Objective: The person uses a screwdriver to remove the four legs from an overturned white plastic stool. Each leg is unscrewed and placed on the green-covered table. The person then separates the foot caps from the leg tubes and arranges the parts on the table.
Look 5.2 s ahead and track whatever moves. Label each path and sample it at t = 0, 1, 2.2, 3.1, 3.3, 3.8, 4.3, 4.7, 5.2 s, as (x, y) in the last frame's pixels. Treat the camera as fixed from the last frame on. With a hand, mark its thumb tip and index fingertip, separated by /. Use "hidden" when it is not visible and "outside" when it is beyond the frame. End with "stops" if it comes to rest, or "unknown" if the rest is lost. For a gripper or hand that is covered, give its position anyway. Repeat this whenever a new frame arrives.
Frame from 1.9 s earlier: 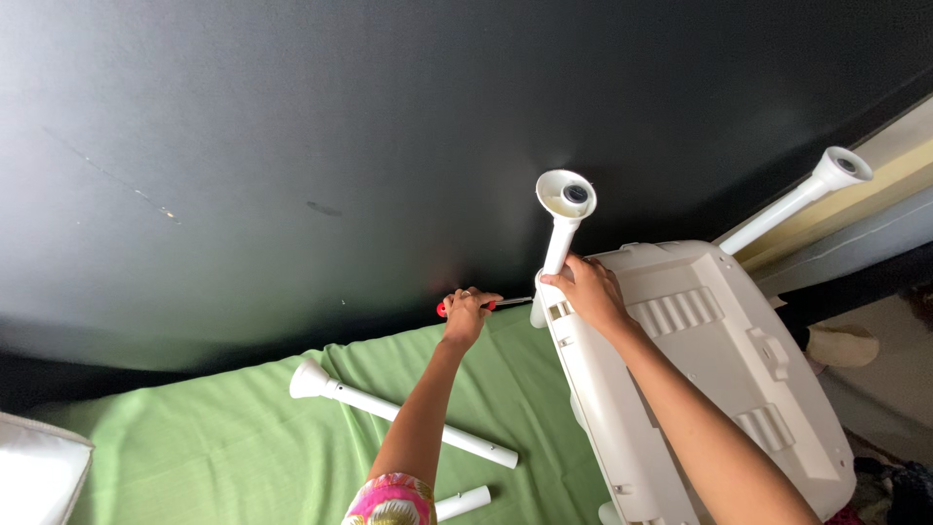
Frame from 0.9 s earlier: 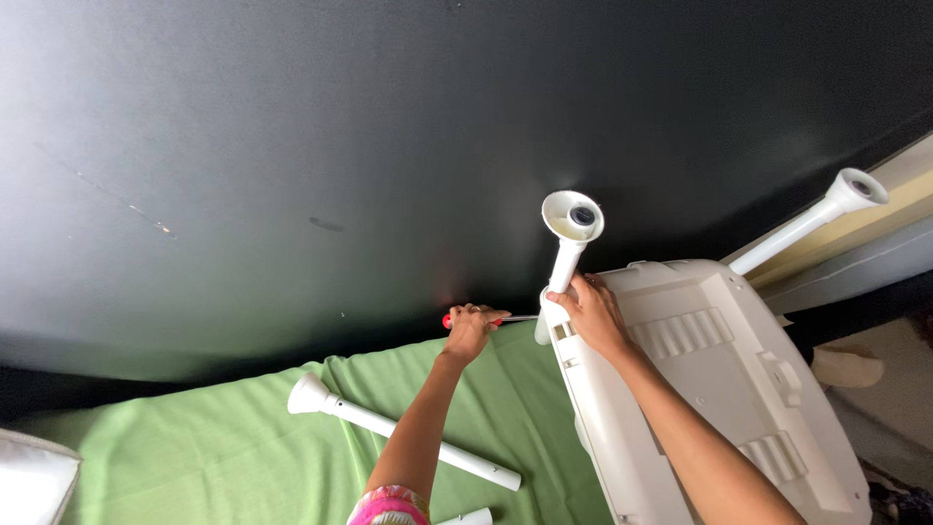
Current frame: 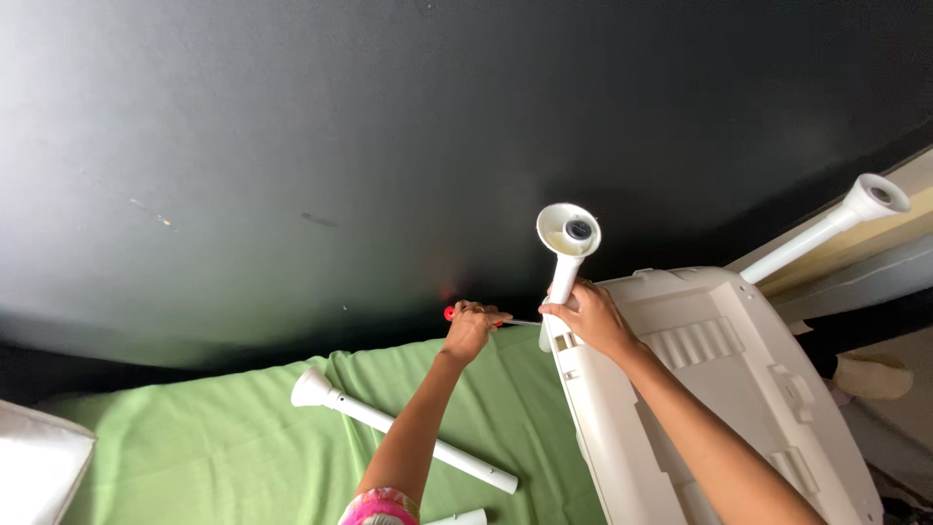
red and black screwdriver: (490, 318) (487, 340) (498, 345) stops
white plastic stool: (714, 411) (710, 400) (716, 395) (721, 394) (721, 386) (711, 384) (713, 380) (712, 372) (700, 376)
white stool leg with flared foot cap: (566, 268) (592, 300) (589, 306) (580, 308) (577, 301) (565, 301) (579, 297) (583, 290) (595, 285)
left hand: (486, 327)/(506, 317) (513, 343)/(517, 337) (519, 349)/(525, 346) (518, 348)/(524, 345) (518, 348)/(524, 344) (519, 345)/(524, 340) (520, 345)/(525, 339) (522, 341)/(527, 335) (526, 340)/(533, 335)
right hand: (544, 309)/(553, 297) (559, 331)/(561, 319) (554, 329)/(557, 323) (551, 326)/(560, 319) (552, 325)/(561, 320) (546, 305)/(554, 308) (547, 300)/(569, 314) (545, 305)/(567, 320) (550, 296)/(569, 316)

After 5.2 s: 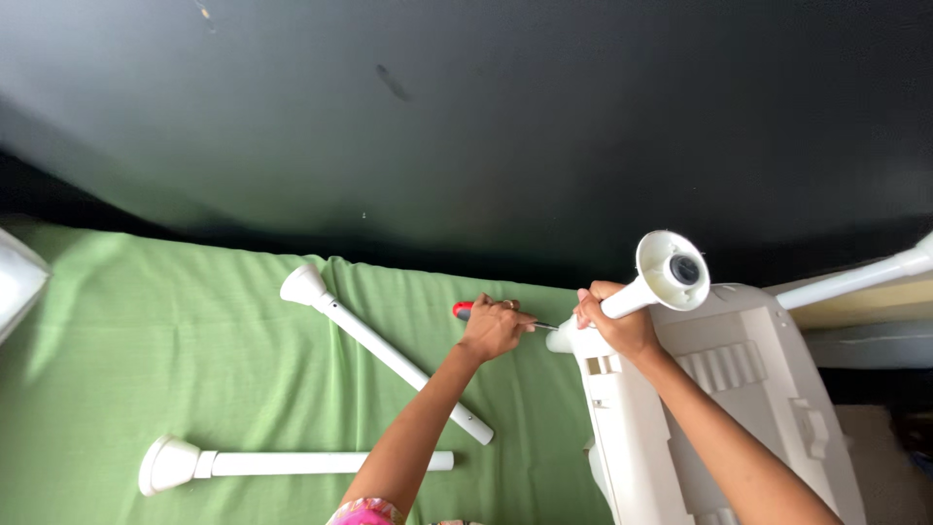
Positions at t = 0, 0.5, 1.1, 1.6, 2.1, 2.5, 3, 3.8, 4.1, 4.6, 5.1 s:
red and black screwdriver: (501, 318) (506, 317) (505, 320) (487, 328) (481, 346) (481, 346) (481, 346) (497, 335) (501, 331) stops
white plastic stool: (717, 423) (715, 432) (712, 428) (719, 438) (732, 452) (727, 458) (736, 461) (731, 449) (725, 448) (731, 446) (728, 439)
white stool leg with flared foot cap: (634, 296) (650, 303) (665, 307) (670, 311) (632, 307) (612, 311) (614, 309) (631, 309) (637, 312) (640, 316) (627, 310)
left hand: (527, 325)/(535, 322) (530, 328)/(539, 328) (533, 330)/(542, 332) (515, 342)/(515, 340) (664, 344)/(657, 305) (649, 300)/(644, 295) (652, 305)/(651, 294) (519, 343)/(531, 337) (526, 339)/(538, 333) stops
right hand: (581, 292)/(594, 318) (589, 305)/(602, 316) (598, 313)/(607, 322) (599, 312)/(608, 323) (582, 315)/(594, 308) (576, 327)/(589, 302) (578, 325)/(592, 313) (585, 323)/(586, 319) (587, 323)/(587, 320) (590, 325)/(588, 320) (580, 315)/(594, 318)

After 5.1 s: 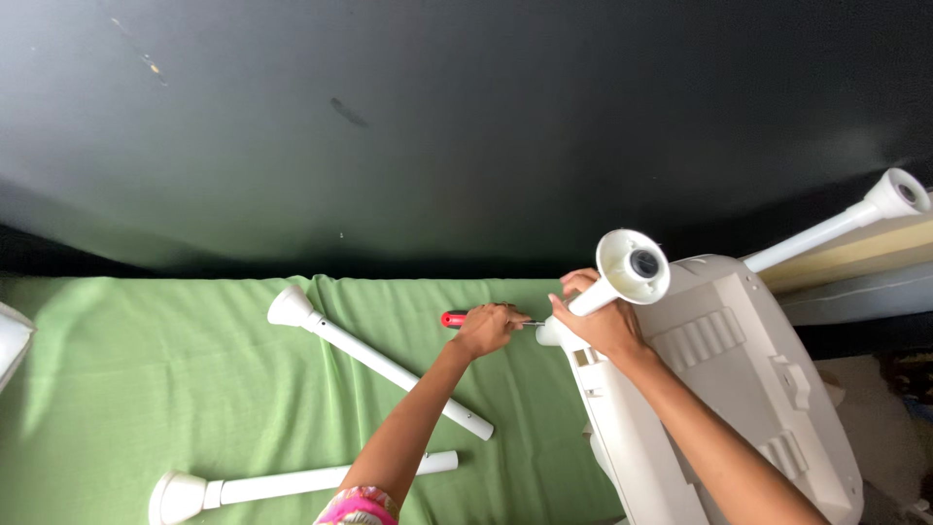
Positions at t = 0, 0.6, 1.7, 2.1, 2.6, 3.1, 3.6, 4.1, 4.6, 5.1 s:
red and black screwdriver: (490, 321) (492, 314) (443, 332) stops
white plastic stool: (711, 401) (713, 382) (727, 421) (733, 439) (739, 446) (743, 450) (760, 456) (776, 471) (770, 477) (740, 472)
white stool leg with flared foot cap: (604, 292) (616, 289) (627, 320) (617, 320) (733, 343) (813, 410) (808, 397) (559, 348) (394, 388) (396, 411)
left hand: (512, 328)/(529, 322) (507, 322)/(528, 316) (601, 332)/(619, 297) (601, 282)/(594, 283) (671, 268)/(652, 292) (675, 320)/(662, 287) (657, 288)/(626, 263) (463, 258)/(451, 246) (341, 346)/(343, 346) (354, 370)/(357, 374)
right hand: (561, 303)/(574, 303) (568, 296)/(589, 307) (565, 353)/(588, 281) (557, 351)/(589, 290) (562, 350)/(587, 300) (560, 359)/(581, 302) (567, 353)/(579, 314) (574, 350)/(600, 305) (605, 448)/(651, 400) (583, 435)/(628, 371)

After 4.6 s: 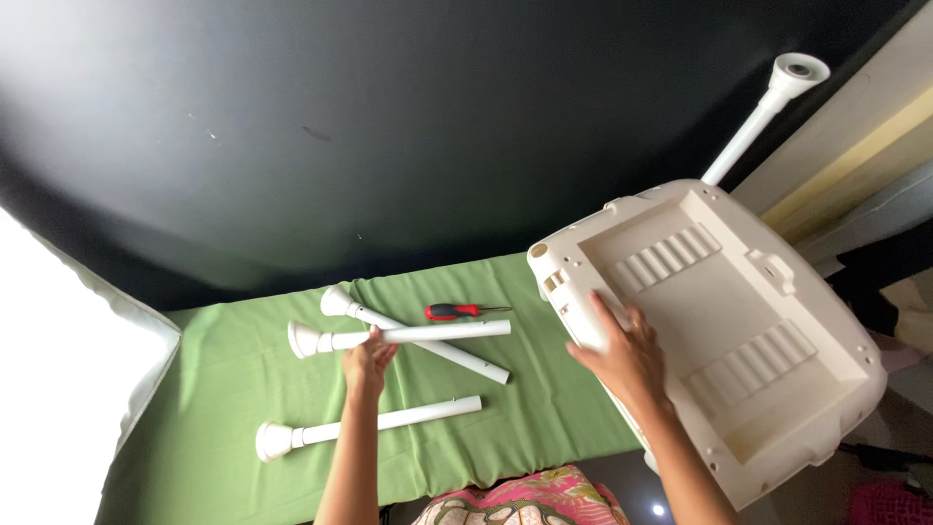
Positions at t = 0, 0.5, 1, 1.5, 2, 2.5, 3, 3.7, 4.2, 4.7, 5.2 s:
red and black screwdriver: (466, 311) (466, 311) (466, 311) (466, 311) (466, 311) (466, 311) (470, 327) (486, 287) (704, 349) (831, 351) (765, 298)
white plastic stool: (703, 321) (681, 327) (678, 327) (678, 329) (678, 329) (678, 329) (678, 329) (678, 329) (678, 329) (640, 322) (644, 337)
white stool leg with flared foot cap: (398, 335) (411, 360) (410, 369) (411, 368) (413, 387) (419, 412) stops
left hand: (372, 328)/(377, 331) (390, 351)/(396, 356) (394, 359)/(398, 362) (392, 355)/(398, 367) (415, 364)/(389, 388) (445, 347)/(437, 343) (457, 348)/(457, 312) (485, 317)/(477, 299) (742, 413)/(715, 374) (574, 307)/(521, 272) (554, 314)/(488, 289)
right hand: (574, 348)/(597, 294) (558, 344)/(575, 278) (551, 337)/(595, 280) (556, 339)/(596, 290) (557, 330)/(596, 286) (557, 325)/(596, 285) (572, 315)/(605, 285) (585, 323)/(616, 293) (720, 358)/(696, 349) (831, 345)/(815, 342) (758, 288)/(768, 306)

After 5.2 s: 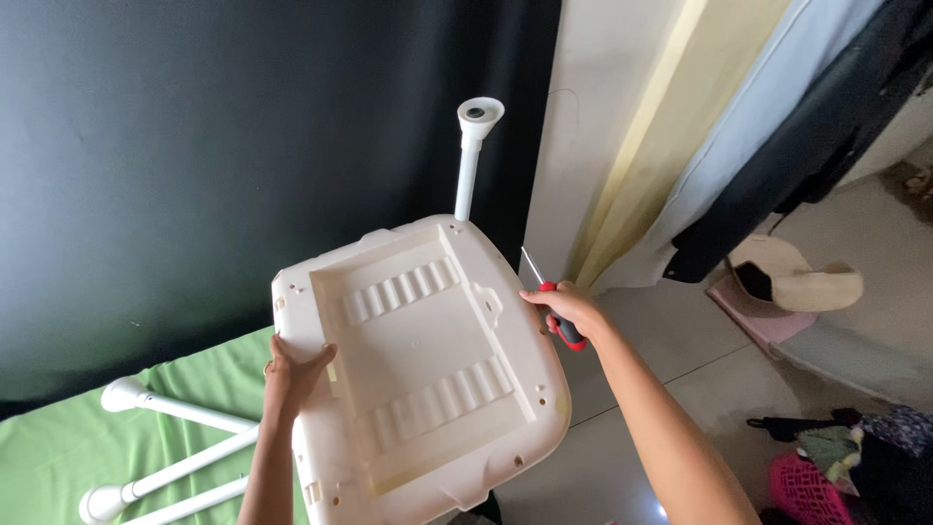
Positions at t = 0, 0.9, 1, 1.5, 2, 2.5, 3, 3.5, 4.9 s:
red and black screwdriver: (553, 298) (586, 301) (592, 293) (571, 248) (556, 225) (540, 236) stops
white plastic stool: (418, 357) (419, 356) (418, 354) (442, 350) (480, 319) (495, 294) (496, 283) (494, 291) (467, 302)
left hand: (336, 348)/(276, 333) (515, 275)/(454, 238) (514, 274)/(453, 235) (525, 279)/(459, 243) (515, 223)/(483, 216) (520, 213)/(495, 213) (522, 207)/(499, 210) (518, 206)/(502, 211) (487, 226)/(487, 241)
right hand: (523, 291)/(540, 307) (555, 322)/(542, 324) (557, 318)/(549, 322) (559, 273)/(551, 255) (542, 255)/(533, 244) (527, 269)/(515, 261) (529, 264)/(517, 256) (529, 263)/(517, 256) (525, 270)/(514, 268)

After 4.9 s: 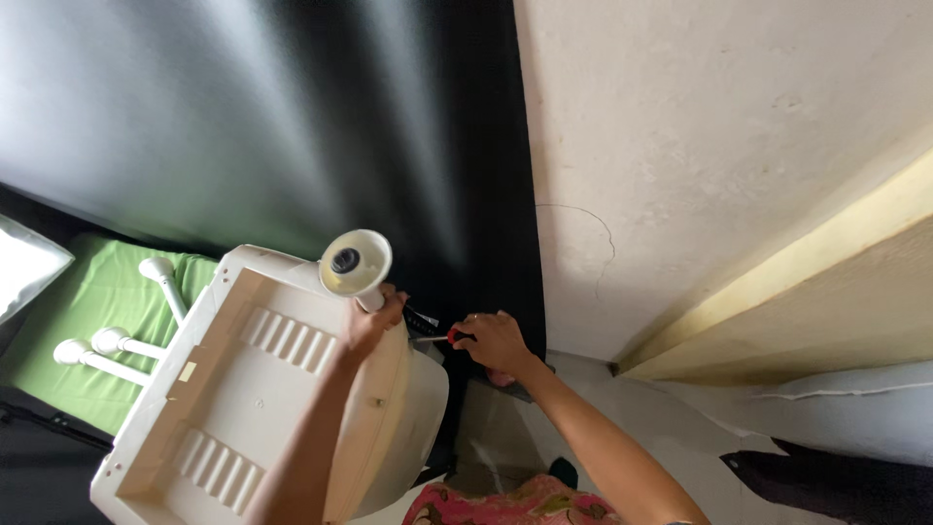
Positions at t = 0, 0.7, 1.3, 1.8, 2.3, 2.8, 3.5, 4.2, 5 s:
red and black screwdriver: (458, 337) (458, 333) (458, 328) (457, 334) (455, 326) (453, 326) (451, 328) (475, 323) (456, 335)
white plastic stool: (262, 397) (278, 392) (278, 391) (281, 389) (287, 392) (289, 397) (269, 387) (280, 388) (277, 399)
left hand: (406, 295)/(390, 315) (395, 277)/(379, 294) (395, 285)/(380, 300) (392, 290)/(379, 304) (408, 296)/(395, 294) (396, 302)/(386, 300) (390, 308)/(391, 292) (387, 306)/(387, 291) (387, 297)/(379, 286)
right hand: (456, 346)/(457, 332) (455, 337)/(455, 324) (455, 339)/(456, 324) (457, 342)/(454, 327) (457, 339)/(455, 325) (453, 336)/(451, 322) (450, 337)/(449, 326) (467, 330)/(473, 318) (451, 347)/(450, 328)

